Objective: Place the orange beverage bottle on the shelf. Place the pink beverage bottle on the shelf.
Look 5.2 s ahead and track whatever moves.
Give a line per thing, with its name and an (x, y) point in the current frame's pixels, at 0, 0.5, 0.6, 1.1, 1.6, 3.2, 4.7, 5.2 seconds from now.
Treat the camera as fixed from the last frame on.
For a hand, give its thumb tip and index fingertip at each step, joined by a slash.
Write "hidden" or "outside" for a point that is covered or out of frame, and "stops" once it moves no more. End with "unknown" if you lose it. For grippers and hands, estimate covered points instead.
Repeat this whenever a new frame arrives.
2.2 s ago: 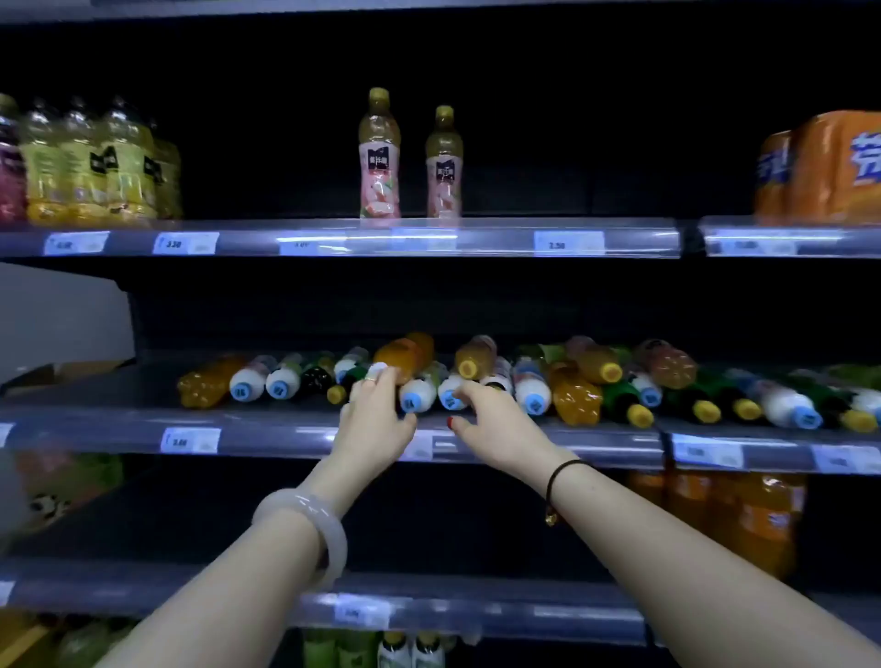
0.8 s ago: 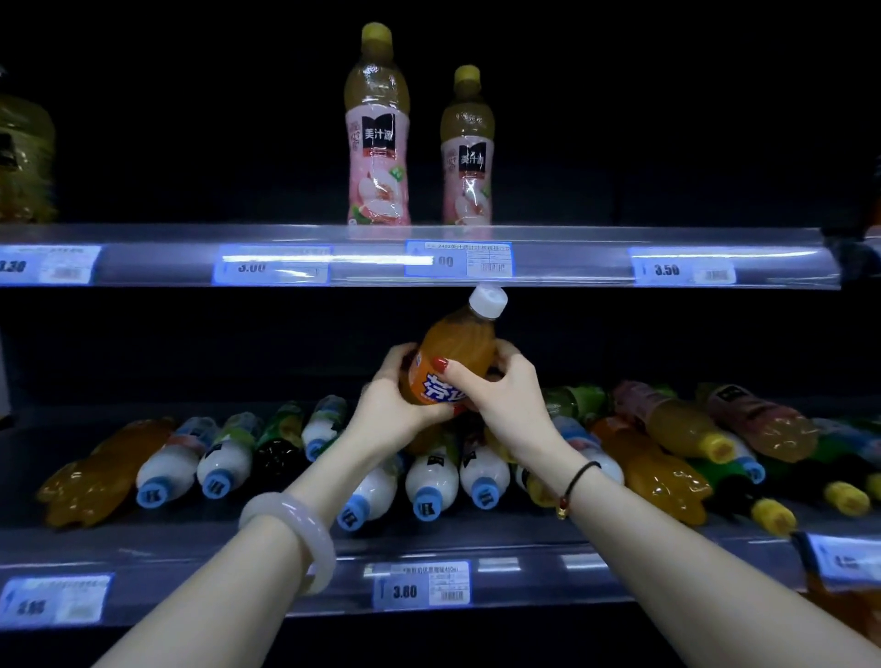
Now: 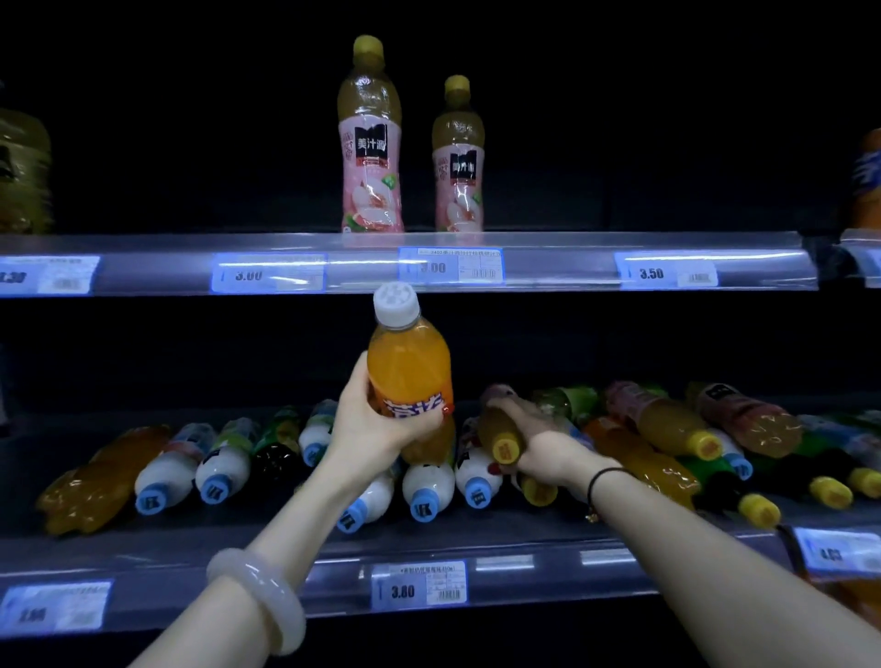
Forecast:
orange Fanta bottle with white cap: (412, 386) (421, 392) (421, 393) (383, 228) (369, 231) (543, 615) (827, 644) (810, 610)
pink peach juice bottle: (501, 424) (531, 367) (534, 385) (488, 174) (442, 153) hidden hidden (434, 148)
left hand: (442, 415)/(413, 358) (459, 423)/(422, 363) (456, 427)/(426, 359) (411, 153)/(399, 151) (387, 150)/(371, 153) outside/(565, 613) outside/(854, 651) unknown
right hand: (502, 467)/(486, 396) (569, 316)/(557, 324) (562, 313)/(545, 322) (443, 92)/(448, 118) (402, 90)/(454, 105) (569, 651)/(562, 554) outside/(859, 612) (741, 395)/(732, 406)

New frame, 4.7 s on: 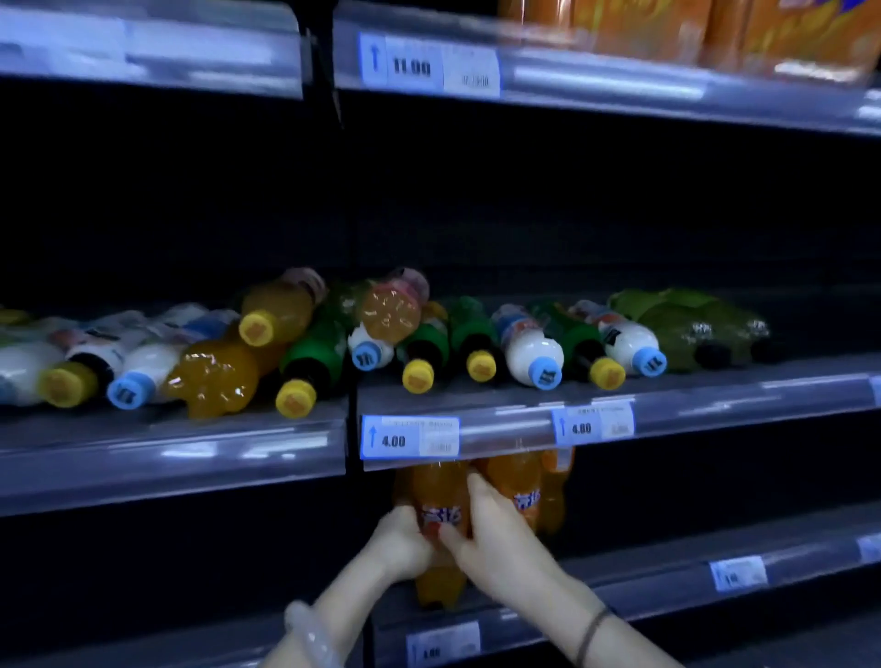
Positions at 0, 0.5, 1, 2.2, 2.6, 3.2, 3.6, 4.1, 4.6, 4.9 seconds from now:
orange Fanta bottle with white cap: (440, 523) (422, 525) stops
pink peach juice bottle: (282, 306) (289, 286) (297, 266) (283, 266) outside outside outside outside outside outside
pink peach juice bottle: (392, 306) (384, 301) (397, 297) (382, 260) outside outside outside outside outside outside
right hand: (438, 523)/(442, 494) (355, 272)/(388, 291) (385, 283)/(383, 299) (331, 304)/(370, 233) outside outside outside outside outside outside

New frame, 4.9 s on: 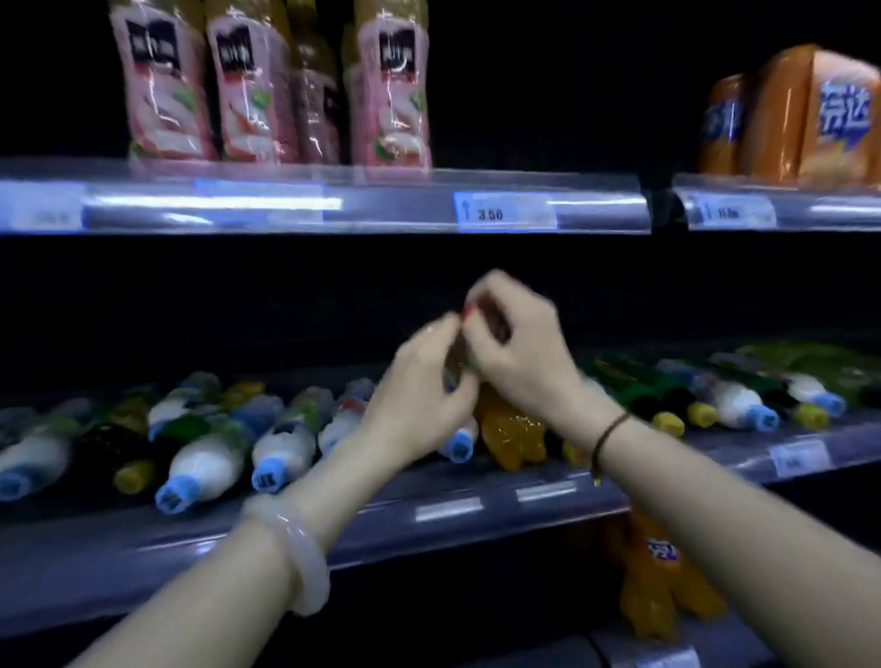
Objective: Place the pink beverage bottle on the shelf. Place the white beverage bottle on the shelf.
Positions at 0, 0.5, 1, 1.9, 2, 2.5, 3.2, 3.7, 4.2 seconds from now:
white lemon tea bottle with yellow cap: (400, 412) (401, 398) (410, 383) (394, 386) stops
white bottle with red label and blue cap: (461, 435) (444, 402) (461, 398) (457, 379) stops
white bottle with green label and blue cap: (292, 441) (292, 441) (292, 441) (292, 441) (292, 441) (292, 414) (274, 451) (262, 397) (252, 408)
white bottle with red label and blue cap: (347, 419) (347, 419) (347, 419) (347, 419) (347, 419) (345, 408) (316, 410) (329, 396) (319, 398)
left hand: (467, 365)/(472, 346) (410, 441)/(414, 393) (398, 291)/(390, 296) (401, 389)/(391, 368) (363, 374)/(356, 354) (305, 459)/(300, 432) (303, 480)/(294, 440) (277, 346)/(234, 332) (247, 327)/(252, 324)
right hand: (466, 308)/(467, 312) (440, 432)/(445, 396) (469, 299)/(459, 316) (435, 352)/(462, 327) (443, 342)/(485, 316) (320, 460)/(310, 424) (287, 388)/(301, 383) (300, 371)/(316, 349) (273, 296)/(319, 301)

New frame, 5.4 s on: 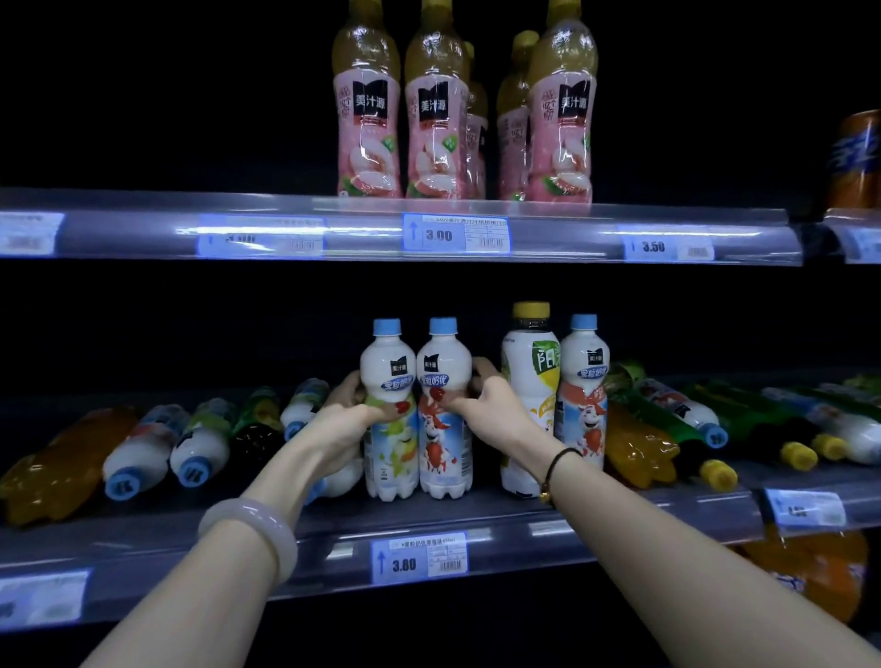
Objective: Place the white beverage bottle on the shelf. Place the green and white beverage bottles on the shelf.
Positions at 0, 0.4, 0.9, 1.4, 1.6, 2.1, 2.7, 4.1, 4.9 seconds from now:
white lemon tea bottle with yellow cap: (530, 393) (530, 393) (530, 393) (530, 393) (530, 393) (530, 393) (530, 393) (581, 409) outside
white bottle with green and blue label and blue cap: (337, 475) (337, 475) (329, 465) (313, 406) (290, 410) (303, 420) (320, 413) (308, 423) (308, 423)
green Sprite tea bottle with yellow cap: (325, 436) (325, 436) (325, 436) (262, 399) (257, 376) (250, 397) (259, 397) (519, 429) outside
left hand: (403, 411)/(389, 373) (335, 401)/(339, 369) (305, 440)/(302, 429) (266, 378)/(256, 381) (257, 325)/(245, 306) (245, 301)/(243, 290) (285, 347)/(263, 336) (536, 401)/(534, 412) outside
right hand: (442, 401)/(454, 372) (429, 392)/(470, 336) (329, 473)/(295, 449) (293, 380)/(298, 354) (279, 350)/(290, 327) (292, 341)/(309, 321) (288, 380)/(334, 341) (553, 400)/(568, 384) outside

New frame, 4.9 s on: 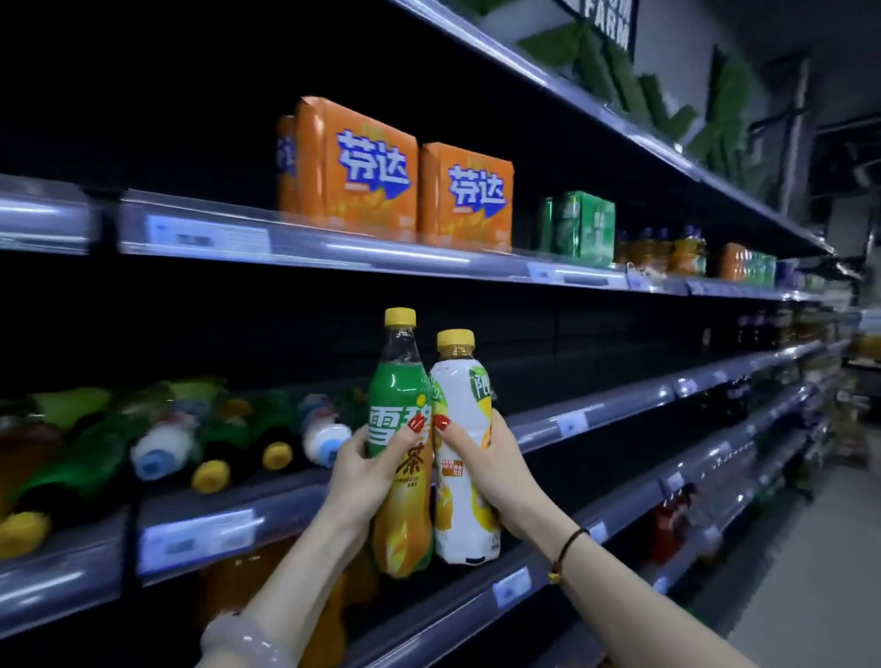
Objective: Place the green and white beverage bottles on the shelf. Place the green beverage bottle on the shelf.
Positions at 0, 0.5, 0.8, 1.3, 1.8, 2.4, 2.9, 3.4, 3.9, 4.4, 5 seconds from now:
white lemon tea bottle with yellow cap: (464, 449) (577, 379) (596, 341) (557, 357) (544, 358) (557, 371) (440, 602) outside outside outside outside
green Sprite tea bottle with yellow cap: (401, 443) (529, 380) (556, 340) (519, 355) (507, 354) (516, 353) stops
left hand: (417, 429)/(414, 423) (543, 370)/(534, 370) (574, 341)/(557, 335) (536, 355)/(510, 345) (521, 353)/(494, 342) (565, 406)/(542, 373) (471, 659)/(429, 591) outside outside outside outside
right hand: (436, 424)/(450, 410) (557, 365)/(563, 359) (580, 335)/(588, 326) (547, 354)/(545, 344) (537, 359)/(532, 346) (547, 389)/(549, 364) (434, 619)/(418, 569) outside outside outside outside

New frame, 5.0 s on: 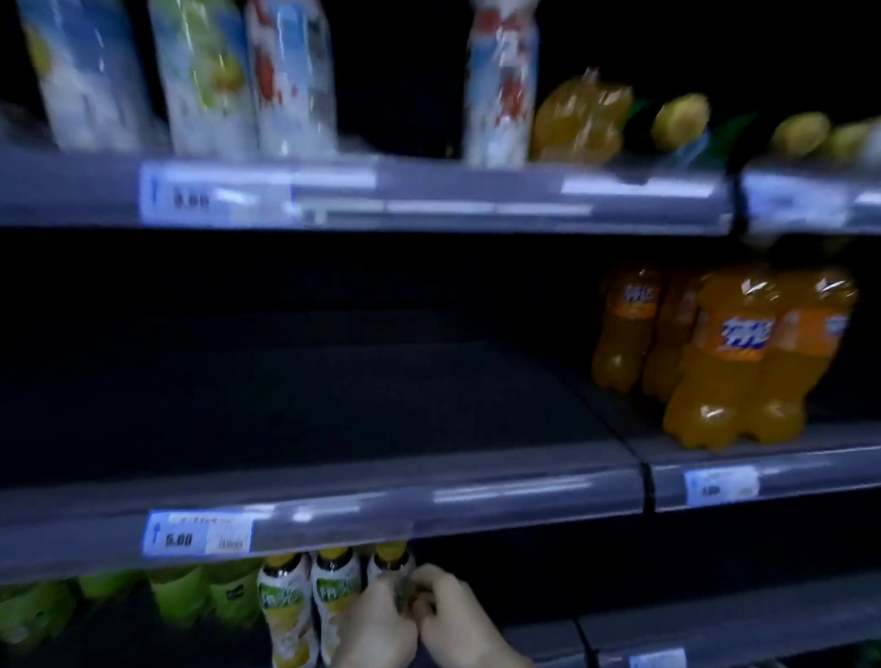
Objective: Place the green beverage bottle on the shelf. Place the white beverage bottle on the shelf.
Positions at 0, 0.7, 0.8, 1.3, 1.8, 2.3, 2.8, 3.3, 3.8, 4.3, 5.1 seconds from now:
green Sprite tea bottle with yellow cap: (748, 139) (748, 139) (755, 128) (793, 65) (737, 69) (736, 72) (736, 74) (723, 83) (759, 48) (747, 50) (747, 50)
green Sprite tea bottle with yellow cap: (799, 141) (799, 141) (799, 141) (799, 141) (799, 141) (778, 142) (832, 45) (828, 45) (844, 26) stops
white bottle with red label and blue cap: (861, 142) (861, 142) (861, 142) (861, 142) (861, 142) (861, 142) (861, 142) (861, 142) (861, 142) (867, 125) (866, 82)
left hand: (417, 595)/(416, 565) (684, 54)/(678, 11) (693, 61)/(685, 24) (775, 128)/(751, 51) (799, 41)/(735, 41) (814, 47)/(742, 36) (812, 49)/(743, 35) (792, 62)/(744, 29) outside outside outside/(861, 3)
right hand: (403, 595)/(392, 575) (712, 27)/(683, 19) (737, 47)/(708, 40) (826, 1)/outside outside (795, 162)/(744, 157) outside (790, 15)/outside outside/(880, 28) outside outside

